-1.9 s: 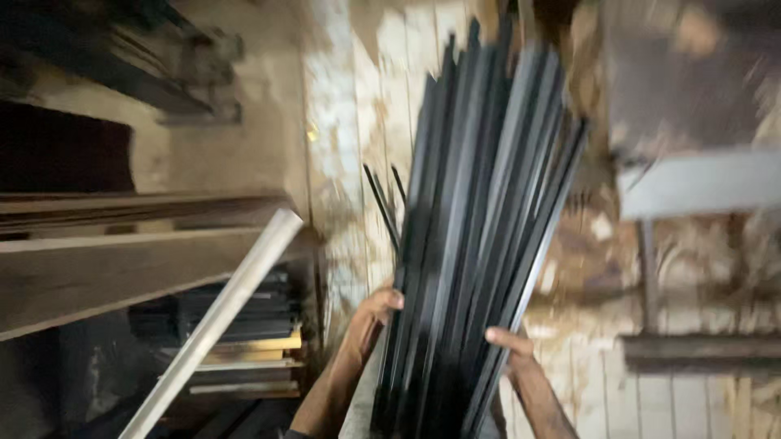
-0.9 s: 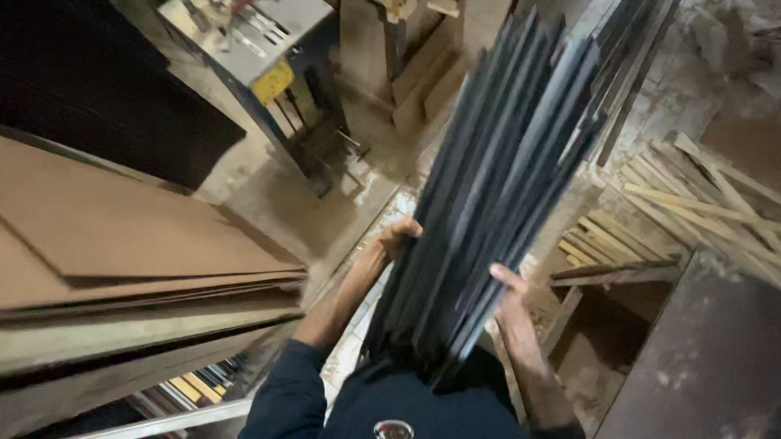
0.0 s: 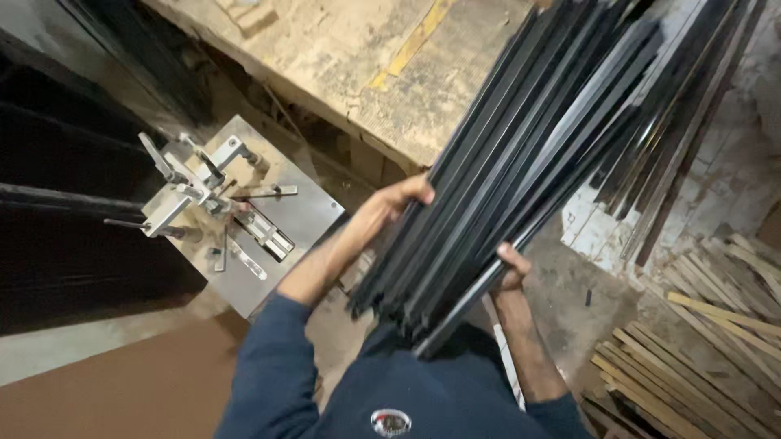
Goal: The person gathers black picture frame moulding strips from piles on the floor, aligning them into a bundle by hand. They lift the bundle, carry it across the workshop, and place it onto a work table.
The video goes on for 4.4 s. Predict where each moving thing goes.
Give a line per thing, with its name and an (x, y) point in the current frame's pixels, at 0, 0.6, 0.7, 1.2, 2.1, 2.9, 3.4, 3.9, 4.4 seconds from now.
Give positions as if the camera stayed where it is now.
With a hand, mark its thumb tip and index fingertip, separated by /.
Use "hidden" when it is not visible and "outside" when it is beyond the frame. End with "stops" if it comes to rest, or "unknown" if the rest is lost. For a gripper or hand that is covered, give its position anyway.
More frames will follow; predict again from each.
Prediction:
bundle of long black moulding strips: (506, 171) (492, 96) (473, 83) (413, 8) outside outside outside outside outside
brown paper packet with metal nails: (250, 12) (250, 12) (250, 12) (250, 12) (250, 12) (250, 12) (250, 12) (250, 12) outside
left hand: (426, 191)/(444, 178) (415, 108)/(423, 125) (406, 95)/(414, 109) (387, 11)/(390, 33) outside outside outside outside (266, 7)/outside
right hand: (503, 245)/(491, 224) (456, 173)/(446, 161) (431, 158)/(435, 146) (372, 61)/(376, 60) (350, 13)/(333, 27) (406, 60)/(424, 26) (405, 34)/outside (411, 19)/outside (417, 30)/outside

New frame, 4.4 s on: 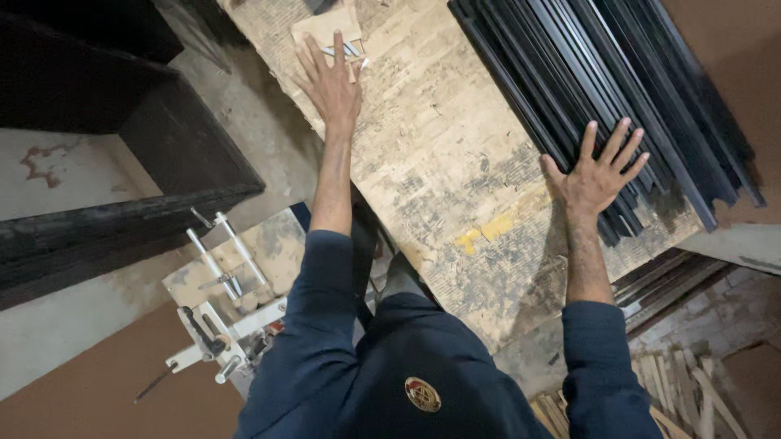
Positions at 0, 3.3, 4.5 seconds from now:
bundle of long black moulding strips: (604, 98) (604, 98) (604, 131)
brown paper packet with metal nails: (332, 46) outside outside
left hand: (363, 52)/(334, 14) (331, 10)/outside (574, 178)/(537, 80)
right hand: (541, 156)/(594, 122) (547, 168)/(596, 127) (710, 168)/(770, 179)

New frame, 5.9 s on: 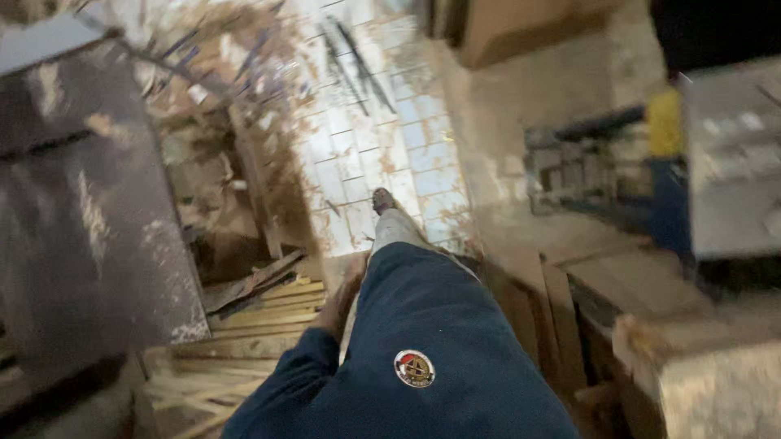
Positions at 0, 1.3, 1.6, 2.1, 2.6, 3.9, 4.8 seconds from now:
single black moulding strip: (342, 71) (344, 85) (345, 89) (303, 89) (295, 86) outside hidden
single black moulding strip: (365, 66) (346, 72) (342, 72) (301, 61) (343, 124) outside hidden
single black moulding strip: (358, 68) (343, 76) (340, 76) (286, 78) (266, 75) outside hidden
left hand: (376, 255)/(370, 257) (353, 92)/(341, 87) (360, 95)/(352, 95) (351, 127)/(347, 137) (343, 160)/(343, 154) outside (562, 370)/(578, 336)
right hand: (522, 286)/(512, 285) (363, 94)/(367, 78) (361, 91)/(363, 80) (329, 97)/(334, 104) (380, 176)/(384, 165) outside (565, 358)/(536, 316)

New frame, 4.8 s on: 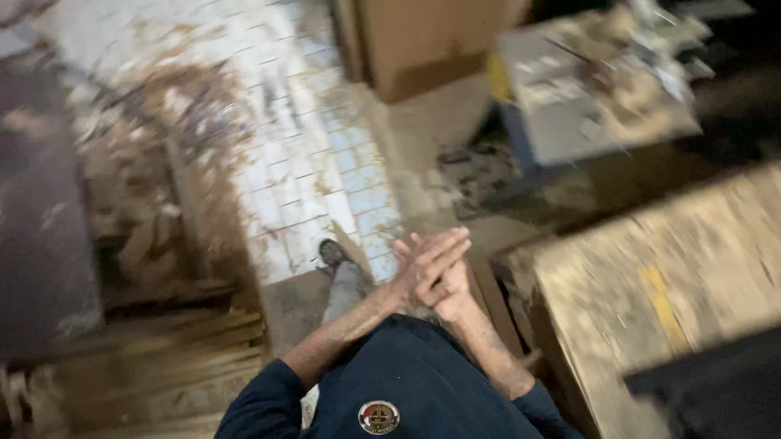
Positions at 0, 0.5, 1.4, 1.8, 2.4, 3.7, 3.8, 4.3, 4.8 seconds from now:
left hand: (451, 283)/(459, 245) (254, 121)/(295, 113) (139, 51)/(140, 58) outside outside outside outside outside outside
right hand: (446, 261)/(421, 236) (248, 158)/(232, 110) outside outside outside outside outside outside outside

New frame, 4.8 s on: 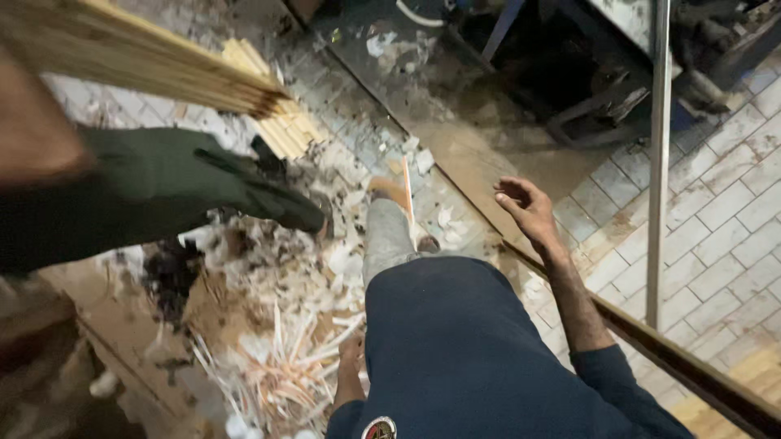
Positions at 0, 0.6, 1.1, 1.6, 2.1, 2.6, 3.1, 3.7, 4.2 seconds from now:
left hand: (357, 318)/(361, 319) outside outside outside outside outside outside outside outside
right hand: (499, 196)/(501, 180) (490, 42)/(482, 44) outside outside outside outside outside outside outside

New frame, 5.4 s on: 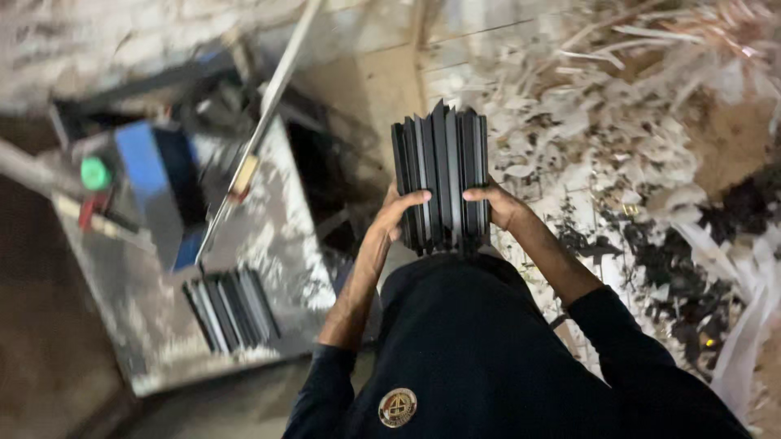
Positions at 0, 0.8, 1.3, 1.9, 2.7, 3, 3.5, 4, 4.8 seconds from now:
bundle of short black moulding strips: (442, 180) outside outside outside outside outside outside outside outside
left hand: (426, 198)/(418, 167) outside outside outside outside outside outside outside outside
right hand: (465, 197)/(449, 175) outside outside outside outside outside outside outside outside

